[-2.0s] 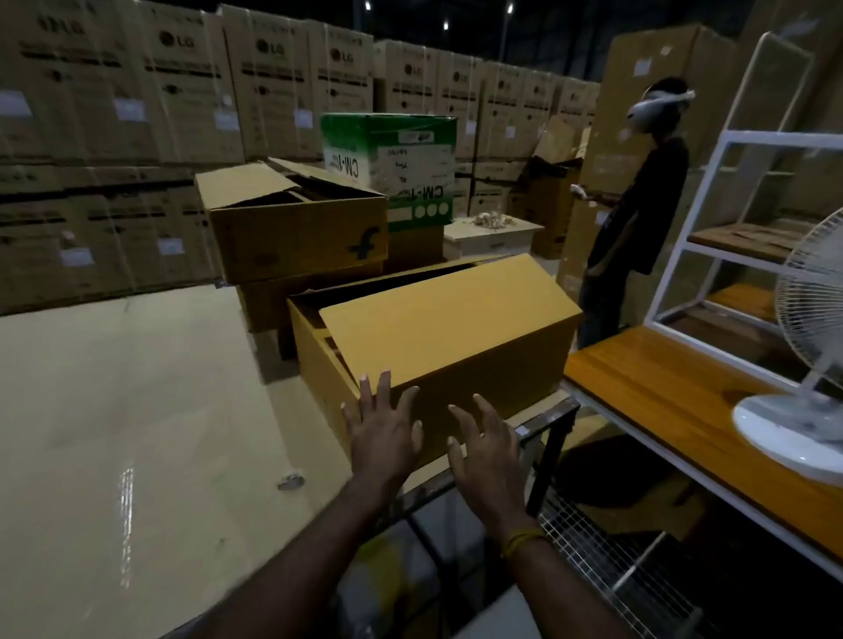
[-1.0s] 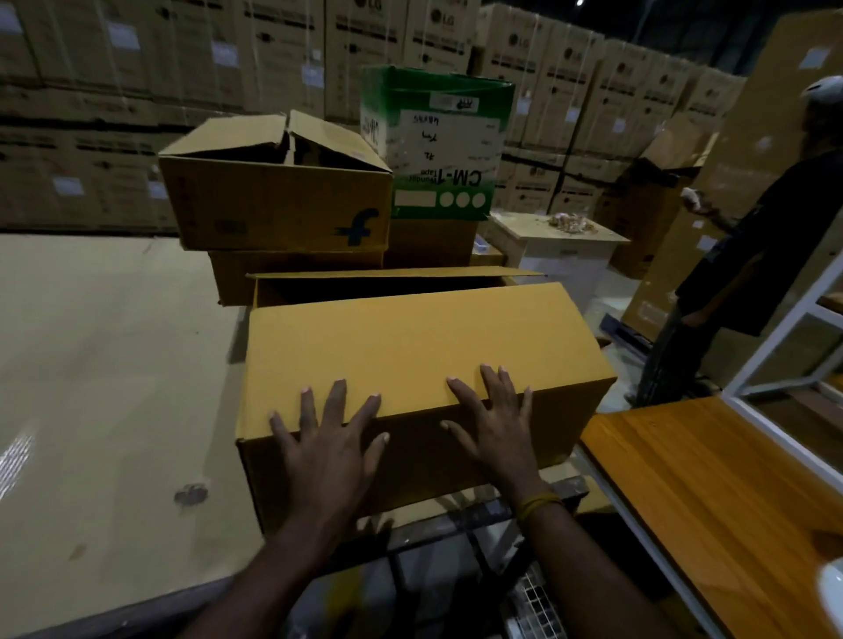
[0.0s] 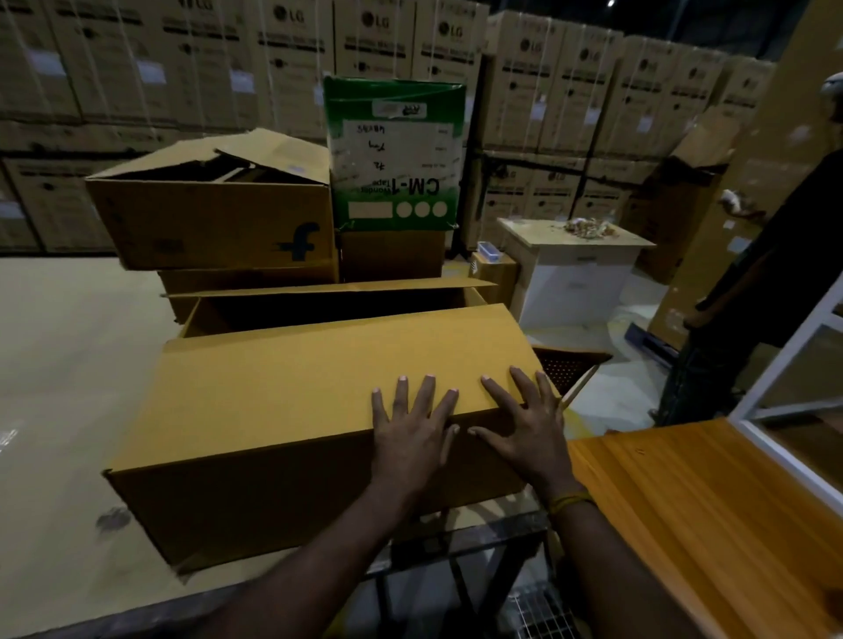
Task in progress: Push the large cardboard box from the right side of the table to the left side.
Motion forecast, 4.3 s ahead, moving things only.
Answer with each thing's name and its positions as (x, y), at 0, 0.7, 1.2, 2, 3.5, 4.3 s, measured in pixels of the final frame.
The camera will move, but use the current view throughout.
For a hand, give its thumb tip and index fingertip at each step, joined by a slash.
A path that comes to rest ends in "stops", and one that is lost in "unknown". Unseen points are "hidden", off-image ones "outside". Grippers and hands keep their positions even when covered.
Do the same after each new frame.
large plain cardboard box: (336, 415) (170, 440) outside outside outside outside
left hand: (450, 432)/(445, 391) (284, 463)/(281, 426) outside outside outside outside
right hand: (472, 430)/(487, 379) (310, 458)/(317, 422) (40, 528)/(65, 476) outside outside outside

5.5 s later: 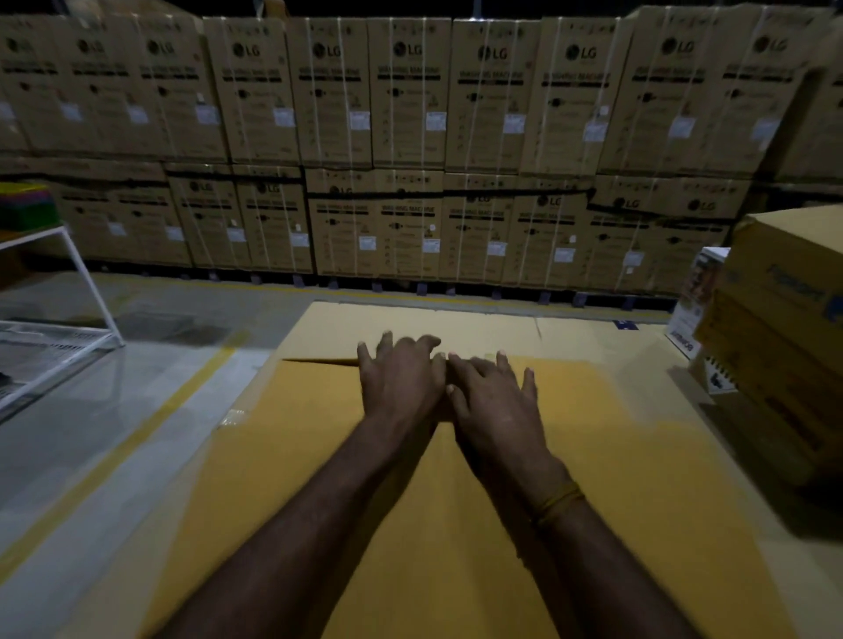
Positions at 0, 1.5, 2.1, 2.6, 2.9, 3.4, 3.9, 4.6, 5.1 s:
large plain cardboard box: (448, 494) outside outside outside outside (403, 559) (470, 503) (439, 550) (504, 573)
left hand: (441, 356)/(434, 344) outside outside outside (506, 629)/(509, 550) (658, 556)/(682, 495) (706, 551)/(737, 505) (623, 545)/(623, 474) (469, 556)/(446, 478)
right hand: (452, 388)/(452, 361) outside outside outside outside/(546, 601) (636, 588)/(681, 520) (709, 571)/(759, 515) (620, 546)/(649, 480) (442, 543)/(452, 467)

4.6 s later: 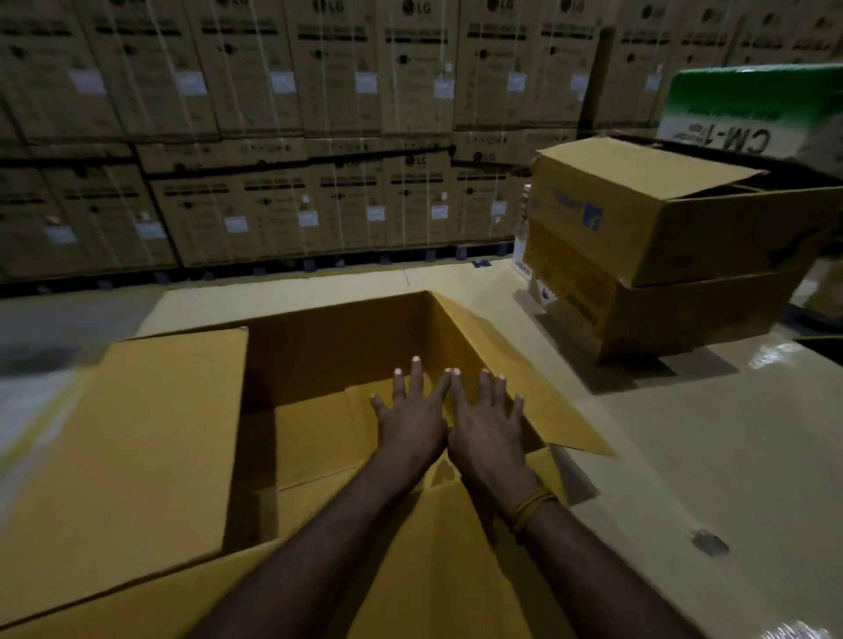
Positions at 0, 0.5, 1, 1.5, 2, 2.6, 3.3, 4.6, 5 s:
large plain cardboard box: (290, 468) (368, 454) (364, 444) (353, 449) (368, 456) (363, 469) (315, 498) (196, 550) (305, 456)
left hand: (443, 421)/(439, 367) (311, 462)/(279, 403) (143, 479)/(65, 413) (55, 550)/outside (74, 550)/(35, 499) (170, 606)/(188, 571) outside outside outside
right hand: (439, 421)/(454, 366) (289, 461)/(291, 396) (116, 487)/(77, 418) (65, 536)/outside (100, 527)/(70, 479) (245, 602)/(275, 520) outside outside outside

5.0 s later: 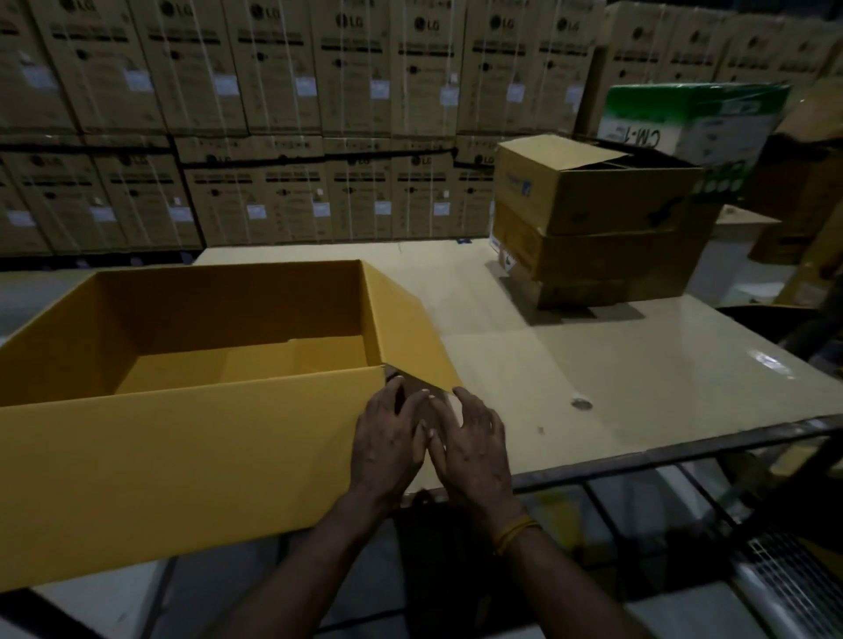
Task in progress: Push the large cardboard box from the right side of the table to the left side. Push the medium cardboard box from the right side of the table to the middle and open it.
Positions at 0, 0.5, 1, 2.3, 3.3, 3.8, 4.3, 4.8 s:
medium Flipkart cardboard box: (593, 184) (593, 184) (593, 184) (607, 184) (628, 194) (663, 228) (678, 358) (668, 375)
left hand: (426, 428)/(425, 394) (535, 397)/(538, 370) (570, 308)/(573, 296) (597, 187)/(595, 159) (632, 193)/(627, 169) (676, 240)/(666, 212) (721, 380)/(698, 356) (760, 470)/(739, 428)
right hand: (440, 433)/(443, 398) (553, 408)/(557, 377) (587, 312)/(589, 293) (659, 174)/(677, 153) (685, 189)/(698, 174) (743, 235)/(762, 217) (771, 363)/(778, 346) (758, 421)/(750, 389)

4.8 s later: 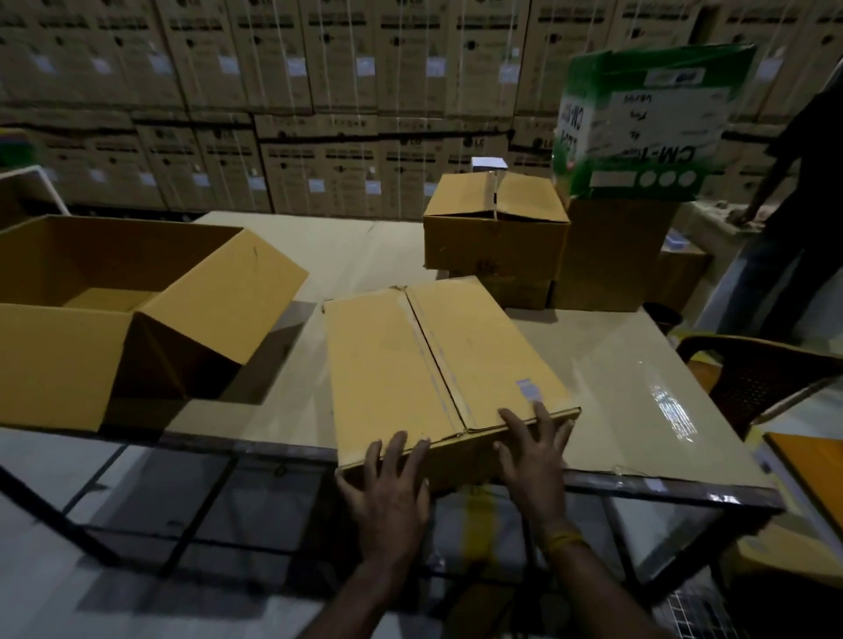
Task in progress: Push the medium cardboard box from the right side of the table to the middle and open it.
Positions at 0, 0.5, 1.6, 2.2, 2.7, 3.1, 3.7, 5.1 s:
medium Flipkart cardboard box: (445, 382) (440, 370) (380, 335) (383, 342) (401, 343) (405, 350) (424, 360) (402, 325)
left hand: (431, 496)/(429, 446) (434, 481)/(433, 426) (417, 383)/(436, 373) (390, 369)/(398, 353) (367, 361)/(362, 339) (366, 395)/(350, 373) (388, 408)/(370, 377) (400, 329)/(388, 286)
right hand: (486, 449)/(493, 412) (435, 422)/(468, 401) (393, 428)/(427, 381) (482, 436)/(478, 383) (461, 410)/(484, 370) (454, 425)/(474, 382) (451, 411)/(464, 376) (423, 334)/(422, 290)

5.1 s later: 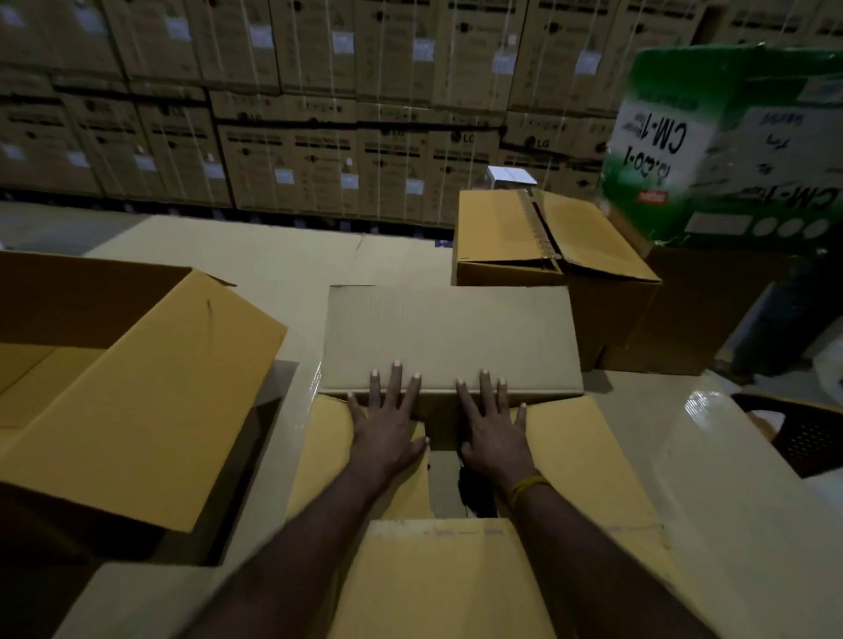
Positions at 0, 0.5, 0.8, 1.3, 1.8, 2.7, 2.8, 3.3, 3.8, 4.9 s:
medium Flipkart cardboard box: (454, 468) (450, 475) (450, 520) (459, 555) outside outside outside outside outside (436, 576)
left hand: (430, 436)/(413, 372) (441, 429)/(425, 386) (441, 476)/(424, 436) (459, 544)/(441, 501) (449, 614)/(434, 530) outside outside outside outside (504, 571)/(489, 490)
right hand: (464, 444)/(463, 379) (452, 441)/(461, 399) (457, 527)/(474, 465) (472, 579)/(481, 511) (490, 632)/(525, 538) outside outside outside outside outside/(508, 548)

